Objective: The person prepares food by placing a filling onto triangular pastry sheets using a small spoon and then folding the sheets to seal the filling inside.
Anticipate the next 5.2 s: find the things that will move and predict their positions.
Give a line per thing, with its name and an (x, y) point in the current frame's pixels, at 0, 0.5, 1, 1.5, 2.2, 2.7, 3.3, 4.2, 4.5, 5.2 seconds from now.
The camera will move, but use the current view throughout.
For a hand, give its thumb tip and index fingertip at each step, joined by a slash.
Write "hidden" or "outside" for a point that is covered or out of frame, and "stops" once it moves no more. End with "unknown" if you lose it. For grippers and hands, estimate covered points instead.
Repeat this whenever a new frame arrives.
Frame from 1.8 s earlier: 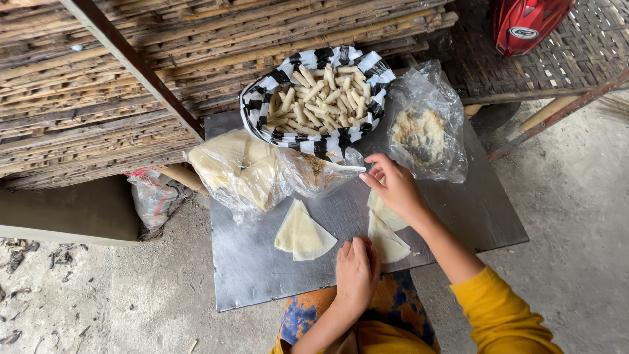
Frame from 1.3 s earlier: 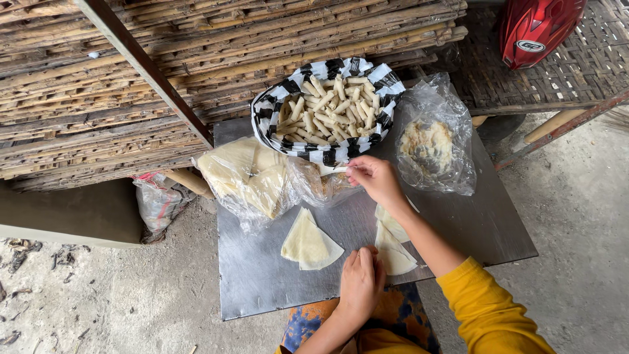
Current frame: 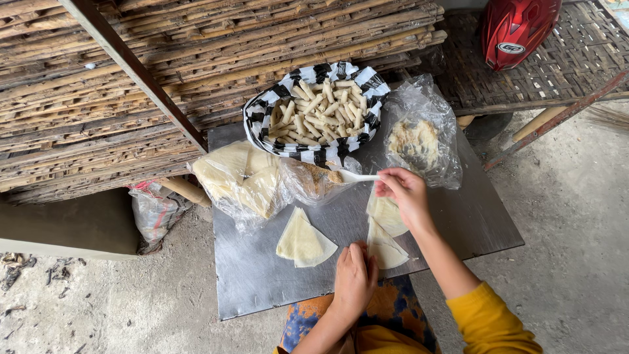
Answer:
small white plastic spoon: (354, 177) (402, 246) (401, 249) (399, 211) (342, 169) stops
left hand: (372, 258)/(365, 249) (366, 256)/(361, 253) (369, 256)/(363, 251) (370, 256)/(363, 252) (378, 262)/(366, 251) (377, 269)/(378, 256) (379, 249)/(373, 247) (381, 253)/(375, 246) (380, 256)/(372, 255) (377, 266)/(370, 265)
right hand: (385, 176)/(380, 174) (440, 255)/(433, 248) (436, 256)/(431, 249) (431, 216)/(425, 209) (398, 248)/(406, 239) (398, 251)/(399, 245) (388, 251)/(389, 243) (389, 252)/(385, 244) (387, 259)/(391, 256) (388, 267)/(390, 263)

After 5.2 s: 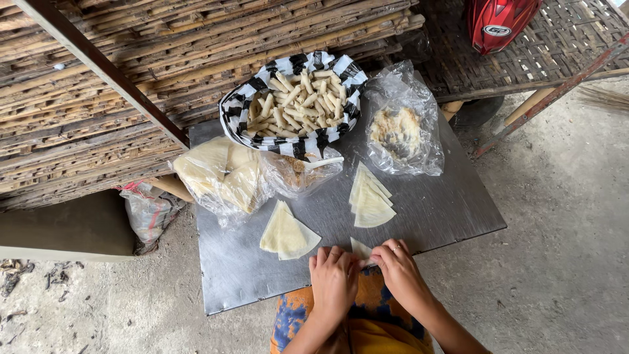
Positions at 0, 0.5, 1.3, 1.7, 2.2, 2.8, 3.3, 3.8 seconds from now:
small white plastic spoon: (320, 163) (320, 163) (320, 163) (316, 168) (308, 169) (320, 164) (347, 195) (377, 227)
triangular pastry sheet: (361, 253) (351, 248) (347, 122) hidden hidden hidden hidden hidden
triangular pastry sheet: (372, 208) (372, 208) (370, 205) (364, 223) (358, 228) stops
left hand: (360, 260)/(353, 259) (337, 252)/(317, 236) (369, 240)/(360, 215) (363, 246)/(352, 236) (345, 236)/(337, 233) stops
right hand: (373, 260)/(375, 256) (380, 262)/(359, 235) (356, 134)/(360, 129) (331, 164)/(339, 158) (320, 165)/(320, 164) (337, 162)/(335, 159) (383, 193)/(380, 189) (413, 234)/(409, 228)

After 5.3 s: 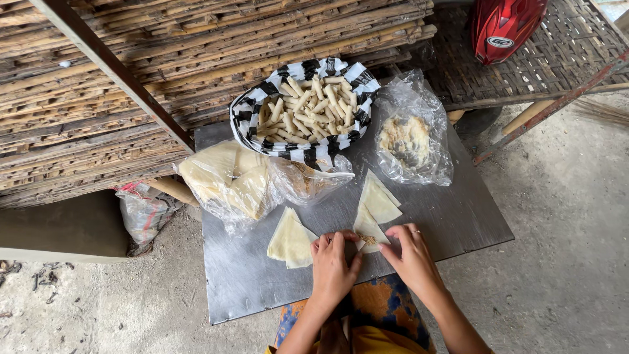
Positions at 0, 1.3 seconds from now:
left hand: (360, 255)/(352, 238) (362, 232)/(357, 231)
right hand: (382, 247)/(390, 234) (371, 234)/(375, 230)

